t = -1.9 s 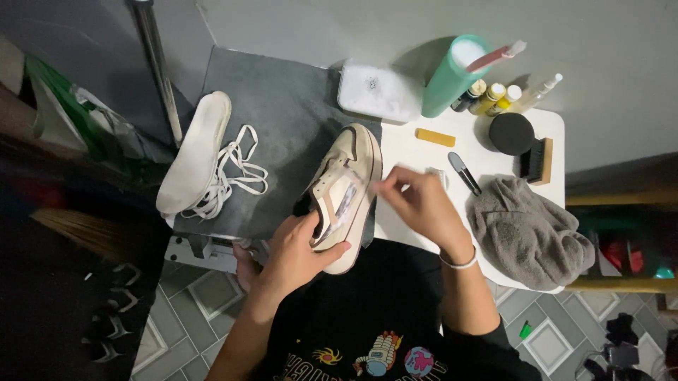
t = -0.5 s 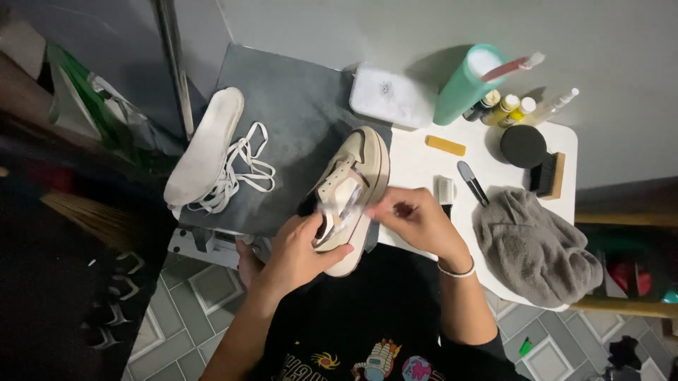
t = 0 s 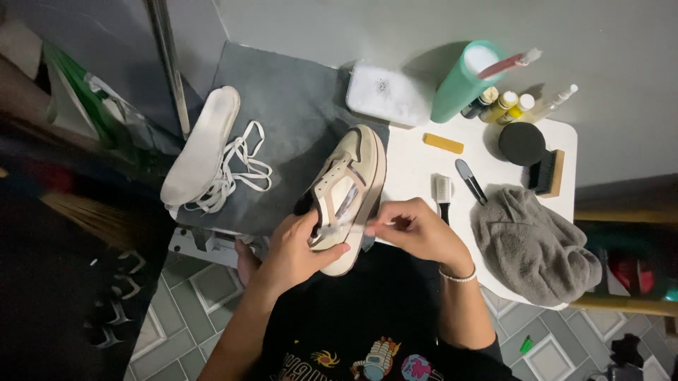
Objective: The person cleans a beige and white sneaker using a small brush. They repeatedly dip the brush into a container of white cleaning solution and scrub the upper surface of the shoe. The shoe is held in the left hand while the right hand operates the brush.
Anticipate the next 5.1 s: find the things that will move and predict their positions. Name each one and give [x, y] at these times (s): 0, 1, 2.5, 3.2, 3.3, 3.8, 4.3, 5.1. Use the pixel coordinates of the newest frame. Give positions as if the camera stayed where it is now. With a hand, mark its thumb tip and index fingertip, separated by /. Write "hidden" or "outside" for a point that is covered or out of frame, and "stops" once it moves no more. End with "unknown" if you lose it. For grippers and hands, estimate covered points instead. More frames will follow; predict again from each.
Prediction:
small clear toothbrush: [366, 229] [377, 200] [403, 101] [397, 87] [402, 95] [404, 134] [402, 134] [376, 185]
left hand: [346, 245]/[323, 232] [347, 244]/[318, 241] [350, 247]/[323, 239] [344, 247]/[318, 240] [343, 245]/[317, 240] [346, 248]/[318, 241] [345, 249]/[319, 239] [351, 249]/[322, 200]
right hand: [366, 232]/[374, 236] [387, 206]/[391, 216] [410, 106]/[415, 103] [403, 91]/[407, 86] [408, 105]/[413, 98] [408, 147]/[410, 143] [406, 149]/[409, 145] [385, 191]/[385, 198]

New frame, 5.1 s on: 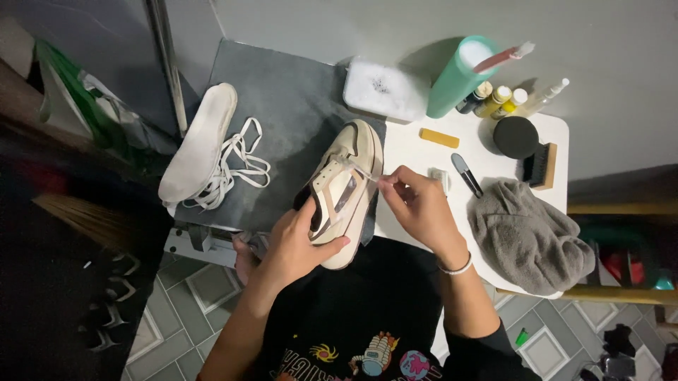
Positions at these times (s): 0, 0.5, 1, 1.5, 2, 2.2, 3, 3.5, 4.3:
small clear toothbrush: [375, 178] [368, 189] [361, 197] [374, 189] [369, 216] [374, 214] [367, 229] [368, 207] [376, 197]
right hand: [383, 184]/[384, 190] [375, 188]/[372, 200] [366, 195]/[365, 205] [381, 195]/[385, 203] [373, 219]/[380, 229] [377, 218]/[382, 228] [371, 236]/[375, 239] [372, 212]/[373, 220] [384, 201]/[378, 206]

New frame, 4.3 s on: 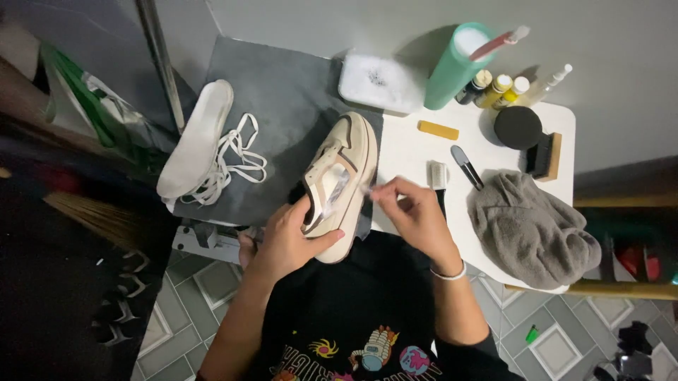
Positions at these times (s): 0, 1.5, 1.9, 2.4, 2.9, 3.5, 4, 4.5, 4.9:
small clear toothbrush: [368, 190] [368, 166] [375, 150] [375, 145] [377, 163] [373, 164] [356, 183] [372, 188] [368, 180]
left hand: [339, 236]/[316, 198] [341, 236]/[320, 198] [343, 232]/[319, 223] [341, 233]/[315, 221] [341, 235]/[322, 213] [340, 235]/[321, 210] [339, 234]/[318, 220] [342, 233]/[321, 214] [344, 232]/[322, 220]
right hand: [376, 194]/[370, 199] [381, 166]/[380, 177] [383, 151]/[382, 158] [387, 147]/[388, 155] [387, 165]/[389, 171] [382, 166]/[385, 176] [361, 186]/[360, 195] [378, 197]/[378, 203] [371, 185]/[373, 186]

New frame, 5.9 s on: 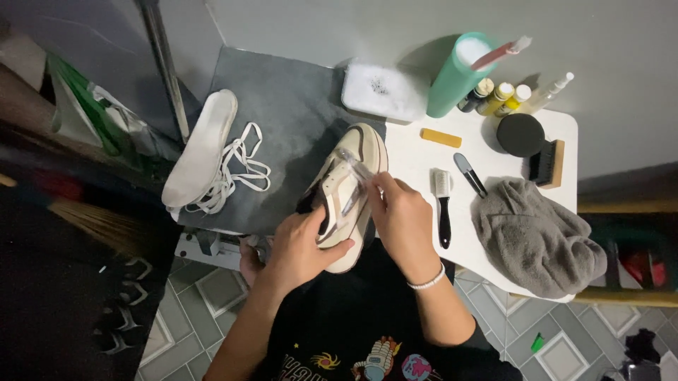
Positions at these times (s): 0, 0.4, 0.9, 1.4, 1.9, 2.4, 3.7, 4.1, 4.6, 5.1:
small clear toothbrush: [368, 177] [383, 204] [388, 210] [376, 198] [361, 233] [366, 226] [354, 236] [375, 203] [365, 208] [355, 193]
left hand: [350, 240]/[326, 230] [348, 240]/[326, 230] [353, 242]/[329, 233] [343, 244]/[327, 215] [340, 246]/[316, 199] [340, 246]/[316, 200] [342, 246]/[321, 210] [344, 245]/[322, 210] [347, 244]/[324, 222] [343, 243]/[321, 223]
right hand: [372, 189]/[372, 188] [392, 222]/[394, 222] [399, 228]/[399, 228] [380, 208]/[382, 209] [367, 236]/[375, 249] [370, 233]/[378, 244] [358, 240]/[366, 249] [384, 210]/[383, 219] [375, 211]/[375, 218] [360, 196]/[361, 204]

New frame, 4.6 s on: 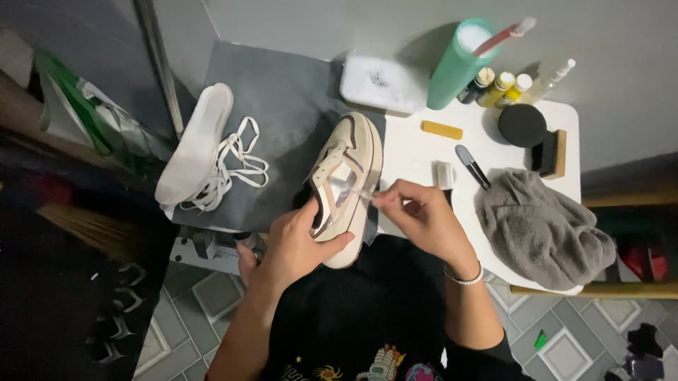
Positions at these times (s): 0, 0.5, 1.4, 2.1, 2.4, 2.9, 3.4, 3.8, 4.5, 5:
small clear toothbrush: [369, 197] [358, 182] [363, 205] [363, 198] [402, 126] [392, 77] [402, 73] [404, 116] [402, 122] [404, 122]
left hand: [350, 236]/[325, 215] [346, 235]/[322, 215] [347, 239]/[321, 198] [343, 239]/[314, 192] [346, 238]/[316, 194] [344, 235]/[321, 211] [341, 237]/[320, 209] [344, 241]/[318, 199] stops
right hand: [379, 200]/[379, 208] [364, 185]/[364, 193] [364, 209]/[372, 220] [367, 198]/[372, 209] [409, 137]/[417, 143] [401, 83]/[395, 82] [408, 81]/[407, 72] [405, 131]/[406, 117] [404, 137]/[409, 125] [408, 138]/[411, 126]

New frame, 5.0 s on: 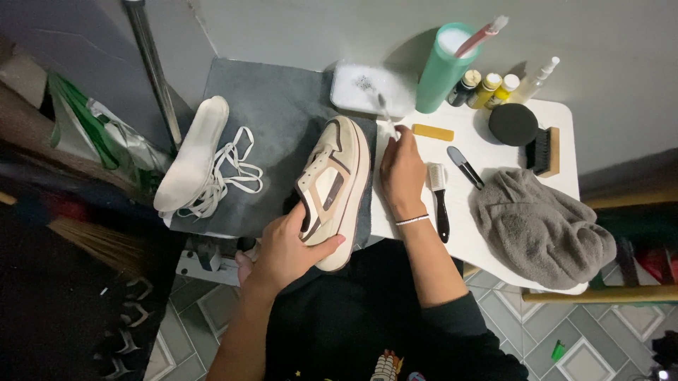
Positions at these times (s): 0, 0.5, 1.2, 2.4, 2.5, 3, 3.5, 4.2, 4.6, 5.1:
small clear toothbrush: [391, 125] [390, 125] [390, 126] [388, 126] [393, 124] [358, 193] [357, 195] [359, 188] [366, 185] [358, 198]
left hand: [333, 238]/[308, 201] [334, 240]/[312, 207] [337, 240]/[310, 200] [335, 241]/[310, 202] [334, 241]/[309, 205] [341, 242]/[311, 241] stops
right hand: [396, 140]/[398, 128] [392, 140]/[397, 129] [394, 141]/[398, 129] [391, 141]/[394, 132] [397, 138]/[397, 129] [367, 204]/[358, 207] [366, 199]/[364, 208] [364, 190]/[368, 200] [374, 183]/[377, 198] [369, 199]/[374, 214]

